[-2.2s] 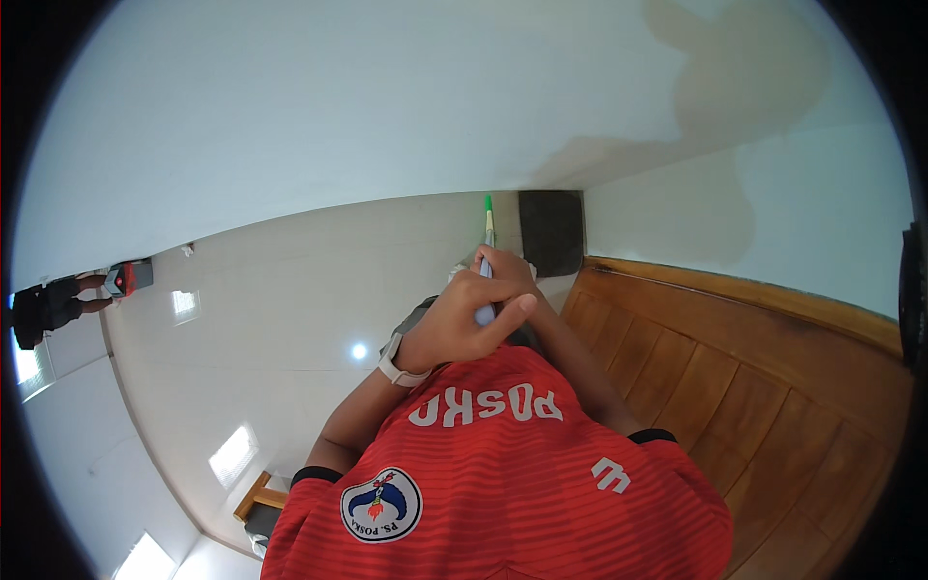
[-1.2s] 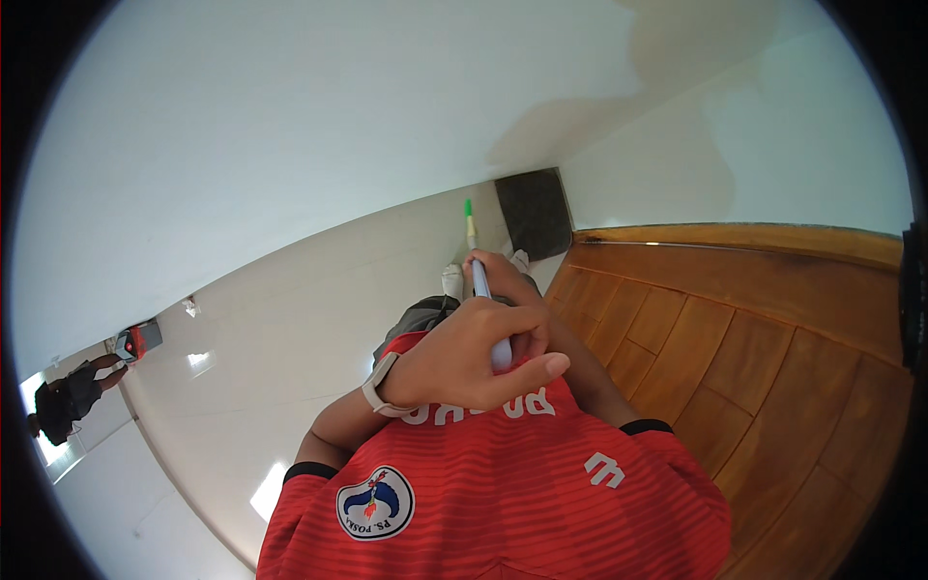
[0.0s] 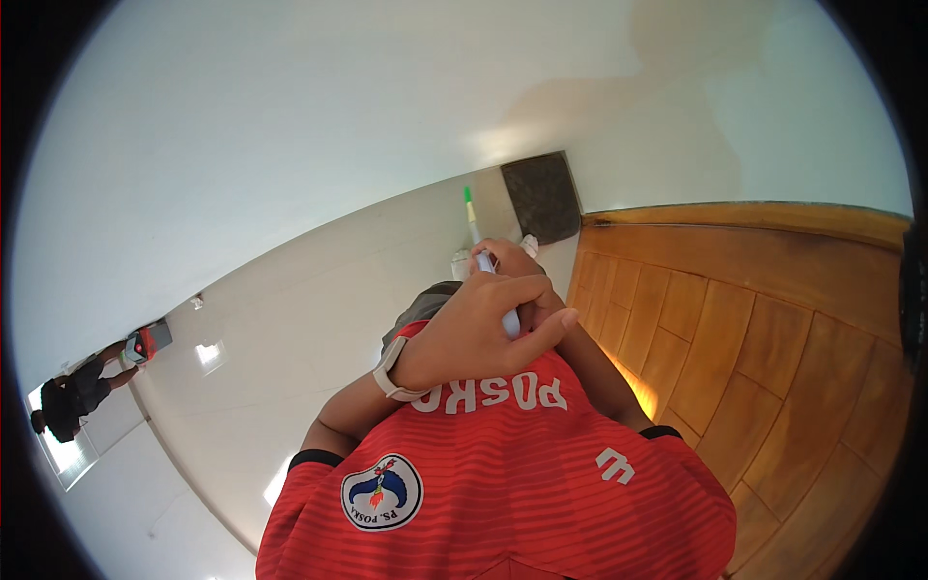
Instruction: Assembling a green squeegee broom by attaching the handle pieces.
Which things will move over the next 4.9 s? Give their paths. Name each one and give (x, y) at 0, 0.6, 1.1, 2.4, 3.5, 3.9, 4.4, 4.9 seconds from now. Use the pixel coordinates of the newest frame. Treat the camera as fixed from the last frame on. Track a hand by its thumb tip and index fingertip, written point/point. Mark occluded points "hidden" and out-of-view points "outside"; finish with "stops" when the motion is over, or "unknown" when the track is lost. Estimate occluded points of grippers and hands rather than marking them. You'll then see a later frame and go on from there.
green broom with pale handle: (483, 258) (522, 251) (505, 256) (531, 270) (602, 273) (594, 294) (584, 309) (596, 333)
left hand: (569, 322)/(529, 328) (577, 303)/(549, 310) (577, 311)/(548, 311) (588, 361)/(557, 354) (641, 319)/(625, 309) (628, 357)/(608, 346) (626, 380)/(609, 375) (633, 385)/(608, 369)
right hand: (472, 273)/(478, 254) (508, 263)/(518, 247) (501, 270)/(507, 249) (515, 275)/(522, 270) (567, 303)/(569, 289) (567, 299)/(572, 290) (564, 303)/(564, 298) (563, 328)/(570, 325)

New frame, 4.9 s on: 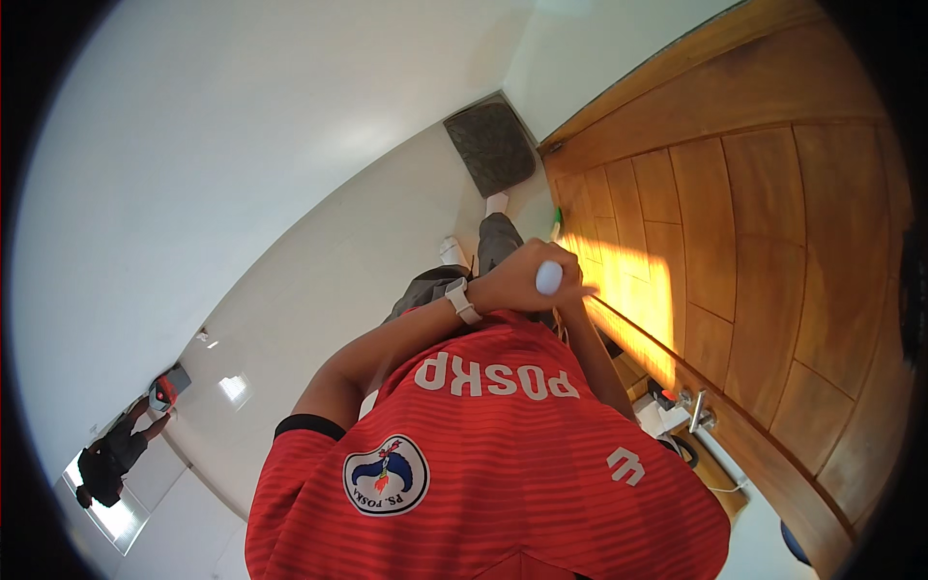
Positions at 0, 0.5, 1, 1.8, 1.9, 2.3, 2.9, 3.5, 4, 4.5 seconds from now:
green broom with pale handle: (552, 258) (541, 255) (515, 220) (499, 221) (500, 219) (508, 223) (539, 196) (565, 190) (574, 212) (531, 210)
left hand: (589, 308)/(556, 293) (564, 283)/(538, 280) (540, 256)/(517, 257) (494, 246)/(483, 257) (496, 244)/(483, 256) (523, 253)/(499, 262) (594, 239)/(571, 240) (618, 271)/(623, 259) (645, 301)/(645, 282) (642, 288)/(632, 274)
right hand: (527, 264)/(538, 260) (512, 257)/(522, 249) (498, 221)/(503, 219) (473, 234)/(486, 227) (476, 233)/(488, 225) (497, 223)/(501, 219) (524, 198)/(529, 187) (554, 190)/(555, 184) (571, 207)/(566, 202) (533, 207)/(524, 206)

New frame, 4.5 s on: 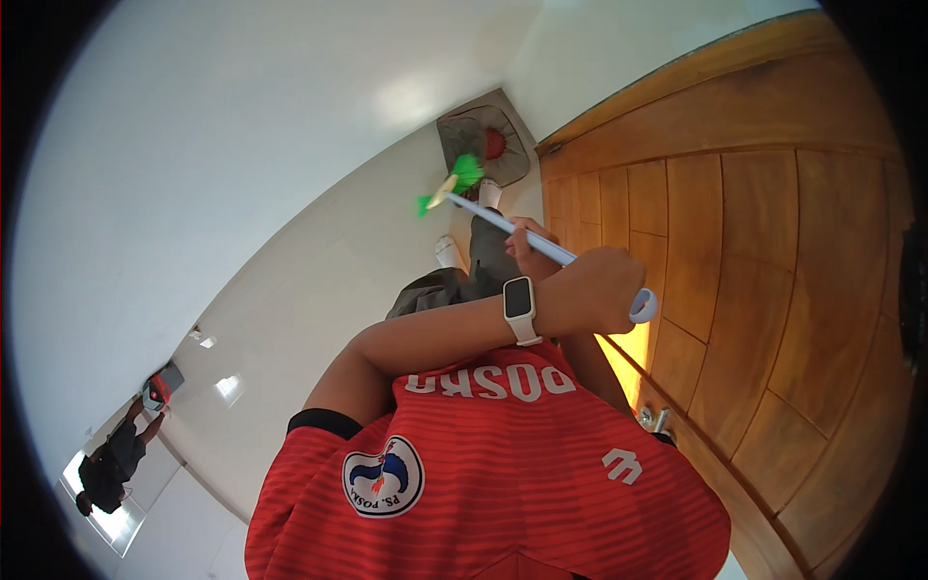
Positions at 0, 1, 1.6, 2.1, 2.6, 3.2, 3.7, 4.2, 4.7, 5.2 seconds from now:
green broom with pale handle: (516, 231) (440, 234) (441, 219) (395, 220) (360, 237) (446, 154) (455, 127) (353, 188) (361, 205) (452, 138)
floral doormat with dark backing: (481, 148) (424, 160) (445, 158) (450, 173) stops
left hand: (623, 314)/(614, 299) (543, 256)/(536, 253) (540, 236)/(536, 229) (478, 236)/(459, 240) (415, 281)/(406, 276) (454, 192)/(429, 200) (479, 132)/(469, 145) (386, 193)/(382, 201) (376, 220)/(359, 240) (460, 166)/(449, 178)

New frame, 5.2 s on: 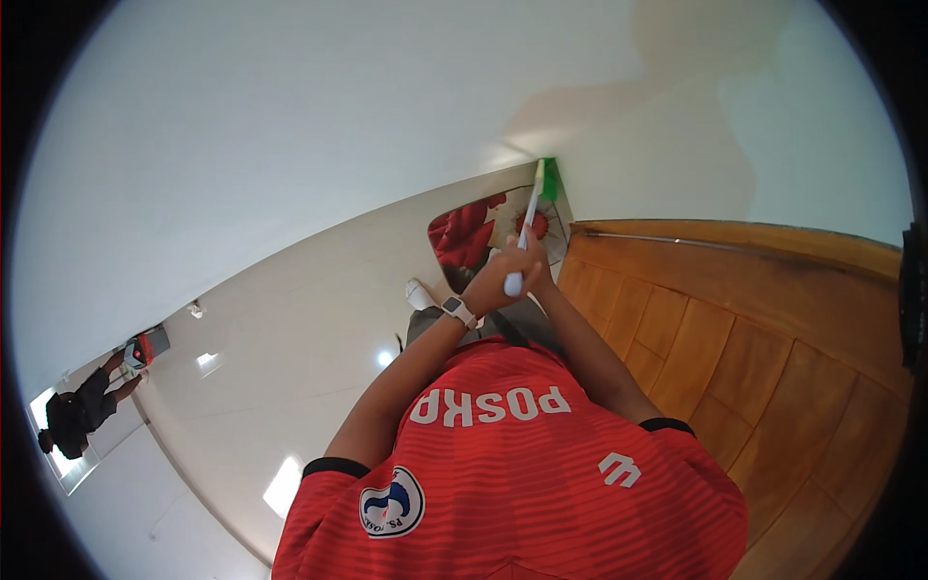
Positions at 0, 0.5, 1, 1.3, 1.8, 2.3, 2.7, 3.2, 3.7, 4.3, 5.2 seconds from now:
green broom with pale handle: (526, 229) (488, 232) (401, 270) (410, 282) (423, 284) (387, 278) (388, 286) (415, 289) (419, 298) (429, 315) (423, 309)
left hand: (536, 270)/(523, 277) (537, 263)/(527, 268) (453, 295)/(441, 304) (459, 329)/(440, 335) (457, 338)/(436, 345) (429, 302)/(417, 312) (435, 319)/(421, 328) (459, 338)/(443, 341) (465, 347)/(451, 346) (471, 372)/(455, 369) (462, 367)/(439, 363)
right hand: (507, 244)/(524, 222) (488, 245)/(483, 226) (431, 272)/(427, 257) (428, 280)/(427, 265) (426, 276)/(433, 268) (403, 274)/(402, 258) (397, 290)/(391, 274) (419, 288)/(419, 267) (420, 303)/(423, 280) (421, 310)/(430, 293) (431, 325)/(432, 298)

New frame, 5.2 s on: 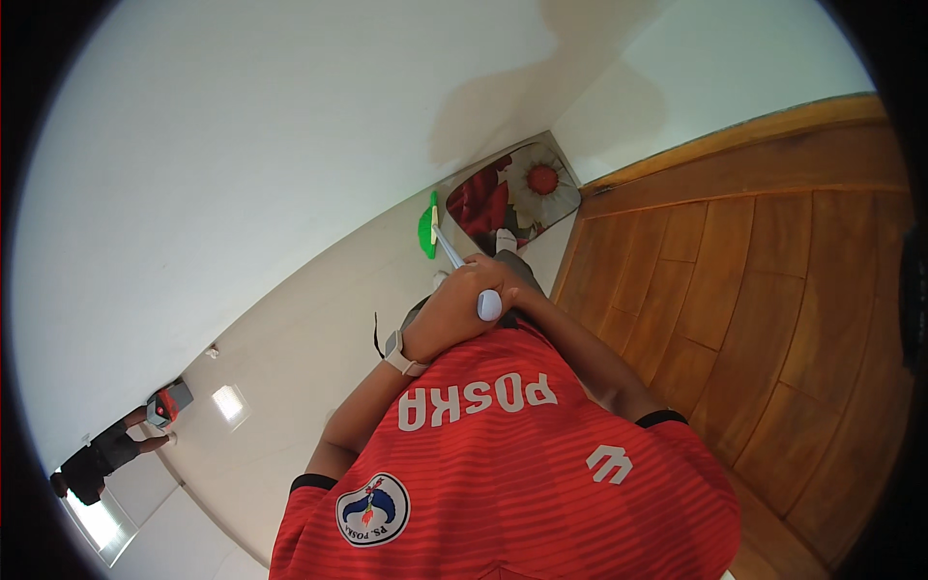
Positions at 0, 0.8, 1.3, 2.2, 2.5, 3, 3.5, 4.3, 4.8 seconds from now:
green broom with pale handle: (457, 261) (438, 246) (434, 241) (430, 235) (434, 243) (459, 260) (574, 299) (597, 299) (625, 302)
left hand: (518, 296)/(490, 299) (493, 272)/(465, 277) (486, 266)/(456, 271) (481, 259)/(453, 265) (488, 270)/(460, 273) (550, 303)/(520, 308) (674, 354)/(651, 352) (677, 357)/(661, 357) (691, 353)/(667, 352)
right hand: (467, 291)/(463, 264) (450, 280)/(451, 256) (446, 275)/(448, 251) (443, 269)/(439, 238) (451, 274)/(448, 237) (466, 285)/(456, 242) (553, 317)/(540, 287) (570, 323)/(567, 306) (586, 316)/(586, 304)

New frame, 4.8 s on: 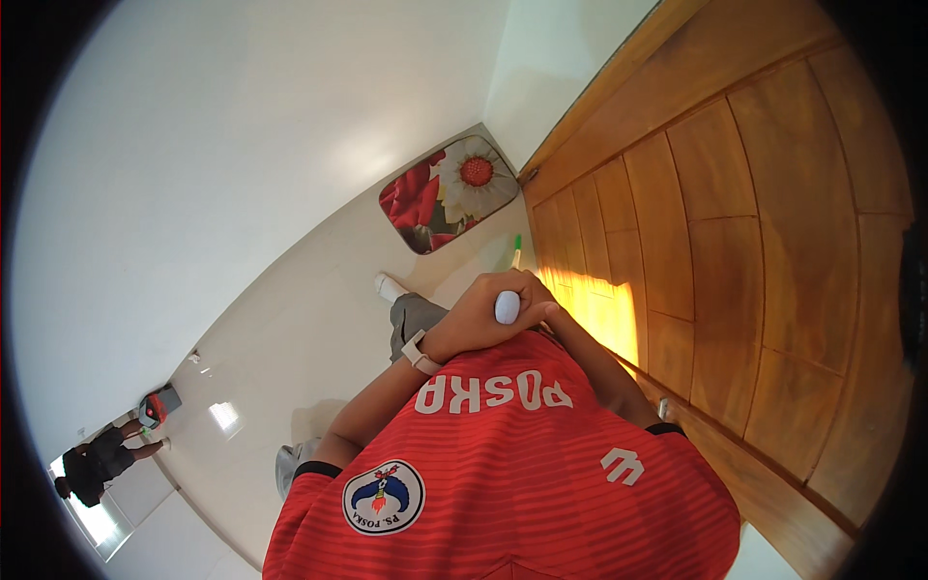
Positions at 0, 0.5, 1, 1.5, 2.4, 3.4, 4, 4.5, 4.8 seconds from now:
green broom with pale handle: (513, 271) (543, 279) (552, 288) (564, 298) (556, 297) (534, 314) (530, 319) (512, 339) (497, 337)
left hand: (554, 312)/(520, 312) (579, 313)/(559, 312) (575, 330)/(564, 327) (582, 350)/(572, 346) (566, 354)/(560, 345) (559, 314)/(546, 316) (552, 318)/(541, 322) (535, 338)/(525, 342) (520, 339)/(509, 342)
right hand: (499, 298)/(502, 285) (531, 281)/(535, 276) (538, 285)/(544, 281) (546, 287)/(552, 284) (543, 286)/(549, 281) (647, 260)/(663, 271) (650, 254)/(661, 268) (649, 258)/(659, 268) (605, 257)/(611, 257)

